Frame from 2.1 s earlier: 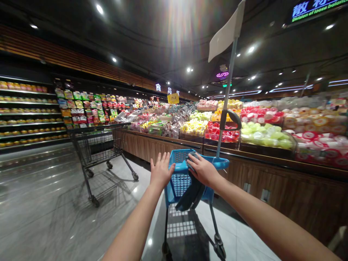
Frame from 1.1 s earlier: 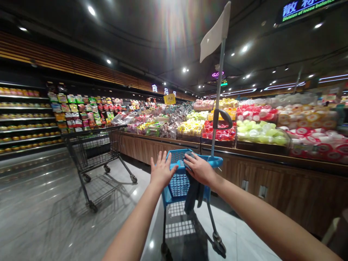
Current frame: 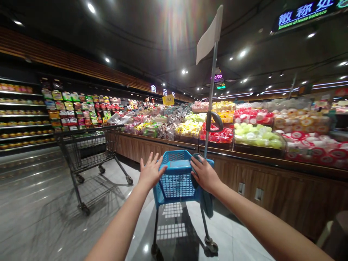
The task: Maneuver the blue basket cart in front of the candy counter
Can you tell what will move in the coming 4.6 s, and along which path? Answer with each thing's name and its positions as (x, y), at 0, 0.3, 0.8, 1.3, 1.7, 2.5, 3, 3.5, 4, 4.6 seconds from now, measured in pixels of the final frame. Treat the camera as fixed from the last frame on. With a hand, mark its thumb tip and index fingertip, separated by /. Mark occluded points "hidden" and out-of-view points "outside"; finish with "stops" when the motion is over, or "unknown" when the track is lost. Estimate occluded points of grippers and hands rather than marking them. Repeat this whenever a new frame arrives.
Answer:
small blue basket cart with flag: (178, 181) (176, 180) (176, 180) (174, 186) (173, 185) stops
dark teal cleaning cloth: (205, 191) (198, 191) (209, 193) (201, 208) (189, 208) (195, 204) (200, 203) (196, 203) (207, 201) (202, 200)
left hand: (166, 166)/(163, 157) (165, 167)/(162, 158) (162, 166)/(158, 157) (170, 168)/(168, 157) (172, 168)/(172, 159) (171, 167)/(169, 158) (164, 166)/(163, 156) (167, 166)/(166, 157) stops
right hand: (194, 172)/(190, 163) (204, 166)/(199, 159) (198, 166)/(195, 163) (188, 183)/(185, 171) (181, 180)/(177, 168) (190, 177)/(186, 168) (182, 181)/(178, 169) (198, 181)/(190, 169) (185, 173)/(182, 163) (188, 179)/(186, 166)

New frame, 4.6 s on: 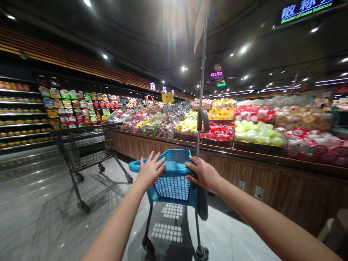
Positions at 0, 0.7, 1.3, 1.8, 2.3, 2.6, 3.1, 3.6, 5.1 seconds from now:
small blue basket cart with flag: (172, 182) (171, 182) (172, 182) (171, 183) (171, 182) (170, 182) (170, 181) (163, 181) (157, 185)
dark teal cleaning cloth: (202, 199) (189, 203) (204, 202) (195, 197) (192, 204) (185, 198) (203, 198) (181, 202) (172, 216)
left hand: (165, 165)/(166, 158) (164, 165)/(165, 158) (167, 166)/(167, 158) (165, 166)/(165, 158) (168, 166)/(167, 158) (166, 165)/(166, 158) (163, 166)/(164, 159) (155, 164)/(157, 157) (150, 181)/(144, 161)
right hand: (188, 177)/(186, 164) (175, 179)/(172, 166) (181, 173)/(178, 166) (188, 178)/(181, 169) (177, 176)/(172, 167) (187, 175)/(176, 168) (193, 174)/(187, 165) (173, 180)/(167, 167) (174, 192)/(162, 188)

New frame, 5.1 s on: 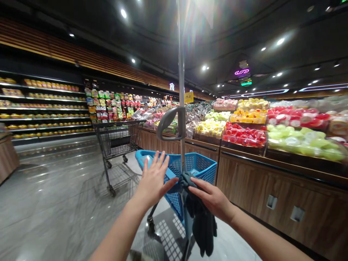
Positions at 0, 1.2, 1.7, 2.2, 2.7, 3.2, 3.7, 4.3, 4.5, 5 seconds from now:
small blue basket cart with flag: (184, 183) (203, 187) (230, 202) (233, 206) (223, 196) stops
dark teal cleaning cloth: (200, 217) (199, 212) (208, 217) (241, 238) (204, 216) (222, 208) (191, 210) (206, 210) (192, 213) (225, 219)
left hand: (177, 178)/(171, 157) (178, 183)/(172, 155) (194, 182)/(188, 161) (193, 171)/(187, 168) (192, 171)/(188, 166) (193, 170)/(187, 163) (192, 170)/(189, 166) stops
right hand: (200, 193)/(189, 187) (200, 193)/(192, 176) (201, 191)/(195, 176) (231, 205)/(221, 191) (202, 186)/(198, 175) (220, 189)/(214, 181) (201, 185)/(195, 174) (204, 186)/(199, 176) (198, 184)/(193, 173) (221, 193)/(212, 181)

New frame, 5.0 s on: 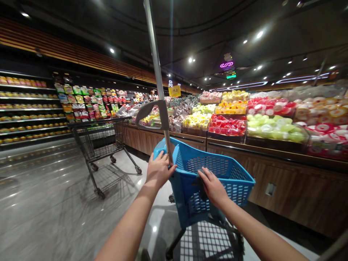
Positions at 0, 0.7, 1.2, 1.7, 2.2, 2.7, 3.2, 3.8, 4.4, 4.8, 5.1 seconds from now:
dark teal cleaning cloth: (210, 204) (181, 203) (209, 202) (180, 206) (194, 198) (205, 197) (188, 199) (215, 200) (210, 206) (206, 207) (220, 209)
left hand: (177, 165)/(175, 161) (177, 164)/(175, 164) (179, 166)/(175, 163) (177, 165)/(176, 161) (177, 165)/(175, 163) (180, 166)/(177, 160) (177, 165)/(176, 164) (179, 164)/(173, 163) (177, 180)/(178, 163) (177, 176)/(173, 164) (184, 182)/(177, 165)
right hand: (206, 182)/(197, 172) (185, 179)/(180, 167) (199, 178)/(197, 169) (181, 165)/(180, 163) (190, 174)/(183, 166) (199, 173)/(194, 168) (188, 174)/(184, 167) (208, 177)/(204, 172) (200, 182)/(196, 175) (202, 185)/(198, 177) (211, 187)/(206, 179)

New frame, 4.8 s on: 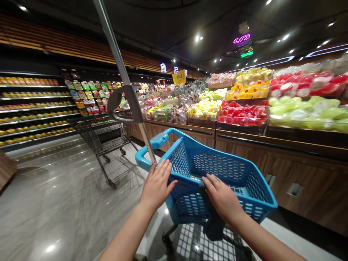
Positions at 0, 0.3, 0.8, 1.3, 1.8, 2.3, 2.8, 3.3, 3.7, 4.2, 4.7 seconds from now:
small blue basket cart with flag: (207, 184) (204, 184) (198, 181) (199, 181) (195, 180) (197, 180) (197, 180) (198, 181) (200, 184) stops
dark teal cleaning cloth: (213, 217) (230, 221) (194, 207) (246, 240) (200, 211) (244, 236) (226, 229) (223, 220) (246, 236) (208, 220) (231, 229)
left hand: (176, 179)/(173, 164) (186, 187)/(177, 165) (178, 184)/(173, 162) (185, 186)/(179, 164) (182, 183)/(178, 163) (187, 186)/(181, 165) (187, 187)/(179, 165) (186, 186)/(180, 167) (193, 190)/(184, 171) stops
right hand: (208, 189)/(203, 179) (219, 191)/(213, 181) (200, 186)/(192, 175) (228, 195)/(216, 184) (204, 189)/(194, 177) (230, 200)/(229, 183) (205, 185)/(204, 174) (219, 191)/(215, 180) (231, 192)/(228, 183) (205, 183)/(203, 177) (225, 194)/(219, 184)

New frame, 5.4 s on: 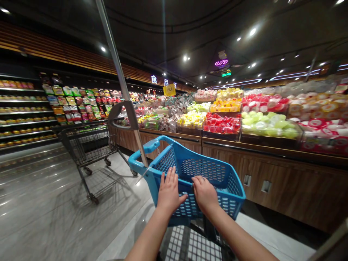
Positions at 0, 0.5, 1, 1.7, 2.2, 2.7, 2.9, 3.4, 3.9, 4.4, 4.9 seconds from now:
dark teal cleaning cloth: (208, 225) (211, 216) (235, 224) (211, 223) (234, 227) (202, 219) (203, 216) (234, 229) (212, 225) (207, 218) (227, 225)
left hand: (187, 193)/(179, 175) (184, 187)/(178, 174) (184, 179)/(179, 176) (178, 174)/(176, 172) stops
right hand: (195, 183)/(192, 178) (204, 188)/(200, 182) (231, 195)/(226, 189) (200, 187)/(198, 182) (224, 197)/(221, 188) (199, 187)/(196, 181) (205, 192)/(198, 183) (229, 200)/(222, 190) (203, 188)/(197, 181) (202, 191)/(197, 182) (223, 197)/(217, 187)

